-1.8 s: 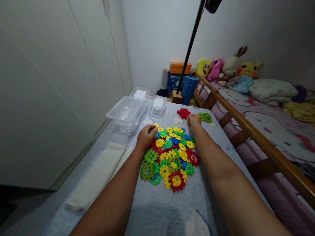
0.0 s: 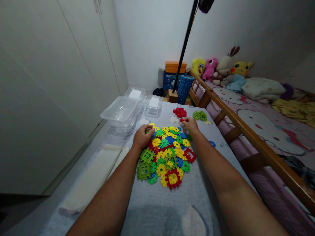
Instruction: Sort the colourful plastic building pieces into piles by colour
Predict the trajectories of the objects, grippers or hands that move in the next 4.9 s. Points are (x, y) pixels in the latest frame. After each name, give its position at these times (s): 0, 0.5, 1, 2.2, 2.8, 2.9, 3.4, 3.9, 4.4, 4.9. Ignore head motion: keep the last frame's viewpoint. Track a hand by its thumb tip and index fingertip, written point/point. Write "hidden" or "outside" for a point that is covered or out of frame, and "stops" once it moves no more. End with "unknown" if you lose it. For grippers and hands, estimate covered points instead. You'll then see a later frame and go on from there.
small red plastic piece: (183, 120) (179, 116) (177, 116) hidden hidden hidden hidden hidden hidden hidden
red square frame piece: (190, 155) (190, 155) (190, 155) (187, 133) (183, 118) (183, 118) (179, 114) hidden hidden hidden
red gear piece: hidden hidden hidden (189, 158) (189, 158) (189, 158) (189, 158) (189, 158) (190, 156) (190, 151)
right hand: (182, 122)/(183, 123) (181, 120)/(179, 119) (182, 121)/(181, 119) (188, 134)/(190, 133) (182, 118)/(185, 117) (182, 117)/(185, 116) (179, 116)/(180, 113) (186, 126)/(186, 124) (189, 160)/(190, 157) (188, 154)/(189, 150)

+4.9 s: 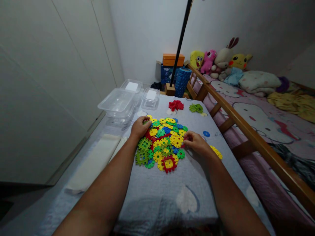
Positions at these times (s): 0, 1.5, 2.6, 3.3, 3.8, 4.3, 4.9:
red gear piece: (185, 140) (181, 112) hidden hidden hidden hidden hidden
red plastic piece: hidden hidden (174, 120) (179, 109) (178, 108) hidden hidden
left hand: (151, 122)/(150, 120) (151, 122)/(150, 120) (150, 121)/(150, 120) (150, 121)/(150, 120) (150, 122)/(150, 120) (150, 121)/(149, 120) (153, 128)/(148, 121)
right hand: (183, 142)/(184, 139) (179, 111)/(181, 108) (176, 124)/(176, 122) (177, 109)/(180, 109) (174, 105)/(177, 104) (177, 122)/(177, 121) (175, 140)/(171, 135)

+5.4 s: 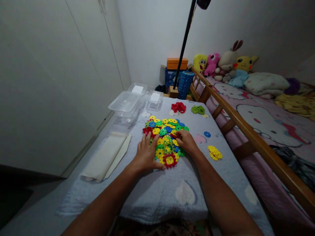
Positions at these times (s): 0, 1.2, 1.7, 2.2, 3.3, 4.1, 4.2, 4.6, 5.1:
flat red plastic piece: (174, 136) (184, 114) (181, 112) (178, 109) hidden hidden hidden hidden hidden
red square frame piece: (170, 161) (170, 161) (170, 161) (170, 161) (172, 131) (182, 107) (182, 107) (180, 107) hidden
left hand: (163, 169)/(159, 136) (151, 126)/(151, 124) stops
right hand: (178, 139)/(175, 138) (184, 118)/(184, 118) unknown

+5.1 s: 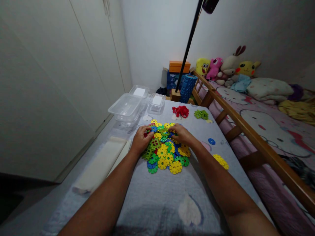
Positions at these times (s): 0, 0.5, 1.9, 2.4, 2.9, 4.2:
lime green plastic piece: hidden (171, 133) hidden (205, 117) (205, 117) hidden
yellow gear disc: hidden hidden (185, 146) (185, 146) (186, 146) (218, 160)

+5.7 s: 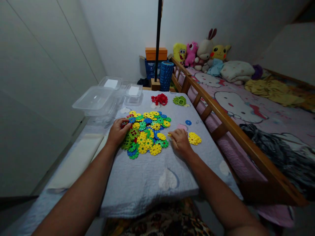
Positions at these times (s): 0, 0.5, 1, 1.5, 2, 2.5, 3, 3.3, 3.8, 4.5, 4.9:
yellow gear disc: (170, 135) (192, 137) (191, 138) (190, 137) (190, 134) (191, 137) (193, 139) (193, 139) hidden hidden hidden
yellow gear disc: (161, 136) (161, 136) (161, 136) (161, 136) (161, 136) (161, 136) (161, 136) (161, 136) (161, 136) (182, 131) (198, 140)
right hand: (171, 137)/(167, 134) (194, 136)/(192, 136) (188, 140)/(186, 135) (188, 136)/(186, 134) (187, 135)/(186, 133) (193, 130)/(189, 132) (196, 129)/(193, 133) (196, 129)/(193, 133) (173, 136)/(171, 135) (184, 129)/(181, 129) (201, 138)/(199, 139)

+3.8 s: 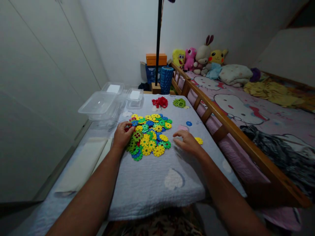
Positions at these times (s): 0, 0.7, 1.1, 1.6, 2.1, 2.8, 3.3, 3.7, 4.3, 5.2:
yellow gear disc: (164, 138) (183, 133) (200, 142) (199, 143) (199, 143) (199, 143) hidden hidden hidden hidden
yellow gear disc: hidden (163, 137) (163, 137) (163, 137) (163, 137) (166, 137) (193, 141) stops
right hand: (175, 138)/(173, 137) (185, 131)/(182, 131) (202, 140)/(200, 141) (199, 136)/(196, 135) (164, 141)/(161, 136) (167, 136)/(165, 137) (194, 137)/(191, 139) (197, 138)/(194, 137) (169, 146)/(167, 142) (172, 142)/(171, 142)

